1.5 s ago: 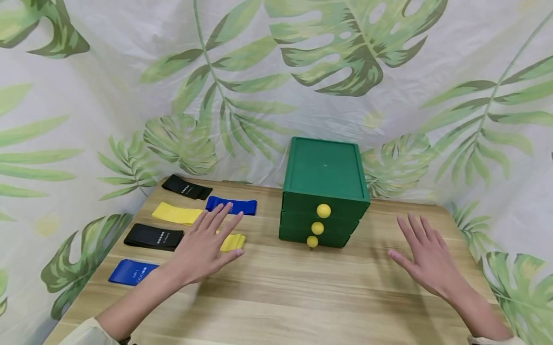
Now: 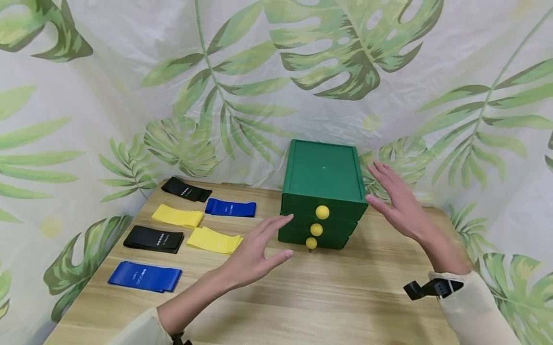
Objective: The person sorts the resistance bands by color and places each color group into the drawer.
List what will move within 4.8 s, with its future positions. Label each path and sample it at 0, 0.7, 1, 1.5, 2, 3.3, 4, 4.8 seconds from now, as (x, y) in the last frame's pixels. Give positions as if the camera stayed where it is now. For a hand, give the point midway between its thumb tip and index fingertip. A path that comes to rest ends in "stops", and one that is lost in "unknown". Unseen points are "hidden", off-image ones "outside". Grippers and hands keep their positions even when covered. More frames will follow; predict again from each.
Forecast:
green drawer with yellow knob: (323, 207) (323, 207) (323, 207) (325, 206) (324, 206) (325, 218) (326, 229) (326, 237)
left hand: (283, 233) (305, 222) (310, 218) (315, 217) (315, 215) (315, 230) (315, 246) (315, 257)
right hand: (356, 181) (339, 174) (334, 175) (330, 179) (329, 181) unknown

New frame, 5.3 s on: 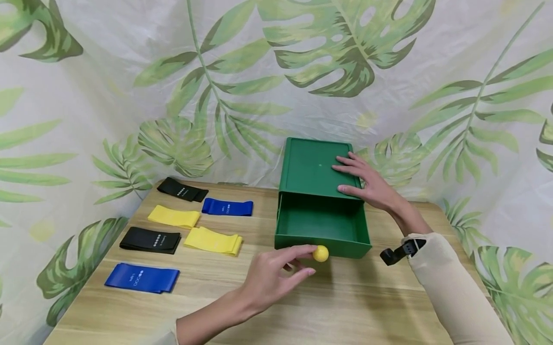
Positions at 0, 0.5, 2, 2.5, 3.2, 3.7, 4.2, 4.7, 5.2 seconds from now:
left hand: (305, 259) (277, 269) (197, 231) (193, 232) (193, 235) (195, 236) (194, 232) (195, 225) (201, 227)

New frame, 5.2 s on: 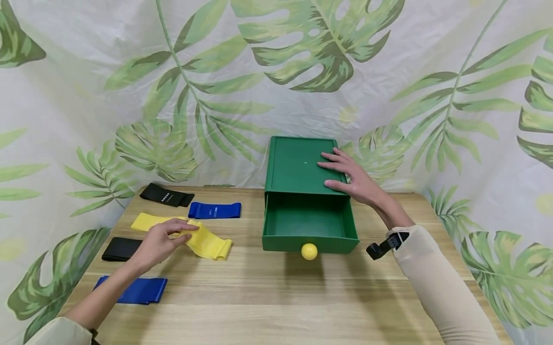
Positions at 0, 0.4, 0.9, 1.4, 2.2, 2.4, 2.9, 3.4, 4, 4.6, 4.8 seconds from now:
yellow resistance band: (206, 241) (210, 235) (206, 217) (211, 198) (265, 177) (279, 180) (316, 196) (332, 206) (317, 215) (308, 217) (304, 218)
left hand: (186, 232) (192, 226) (195, 211) (200, 188) (249, 164) (266, 167) (305, 180) (322, 195) (297, 204) (288, 209) (287, 209)

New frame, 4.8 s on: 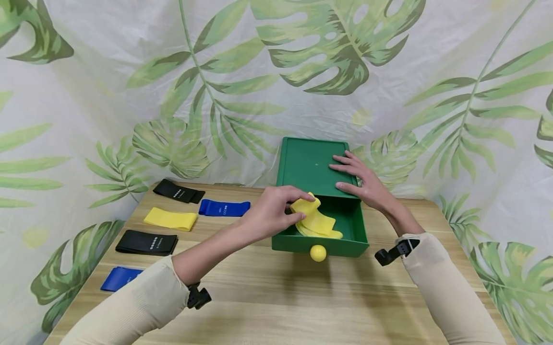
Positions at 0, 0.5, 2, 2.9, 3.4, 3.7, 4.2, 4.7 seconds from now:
yellow resistance band: (170, 219) (170, 219) (170, 219) (170, 219) (190, 214) (189, 213) (192, 214) (197, 212)
left hand: (299, 210) (291, 205) (205, 201) (187, 218) (182, 222) (182, 221) (187, 221) (190, 217)

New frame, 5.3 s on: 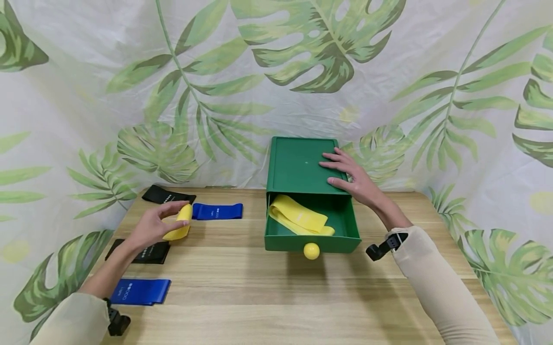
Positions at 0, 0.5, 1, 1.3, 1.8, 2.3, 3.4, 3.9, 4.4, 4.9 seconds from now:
yellow resistance band: (181, 220) (191, 215) (204, 206) (214, 198) (223, 188) (239, 180) (300, 203) (310, 215) (327, 225) (322, 224)
left hand: (180, 212) (183, 202) (193, 193) (197, 186) (208, 172) (228, 161) (300, 187) (314, 202) (321, 206) (314, 211)

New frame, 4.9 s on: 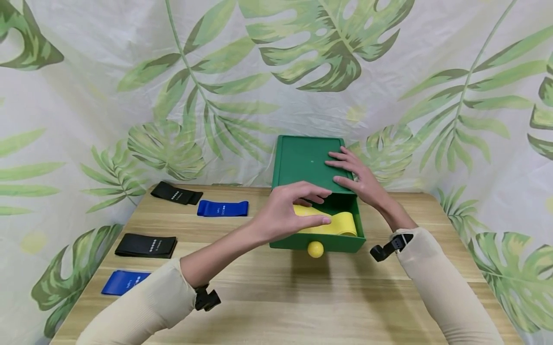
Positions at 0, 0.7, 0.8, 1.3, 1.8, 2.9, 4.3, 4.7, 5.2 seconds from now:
green drawer with yellow knob: (317, 239) (317, 239) (317, 239) (317, 239) (317, 237) (316, 226) (314, 204) stops
yellow resistance band: (309, 213) (309, 213) (309, 213) (309, 213) (309, 213) (279, 203) hidden hidden hidden
yellow resistance band: (330, 223) (330, 223) (330, 223) (330, 223) (330, 223) (318, 214) hidden hidden hidden
left hand: (319, 209) (312, 238) (311, 245) (305, 261) (305, 255) (304, 239) (302, 213) (303, 208) (302, 207)

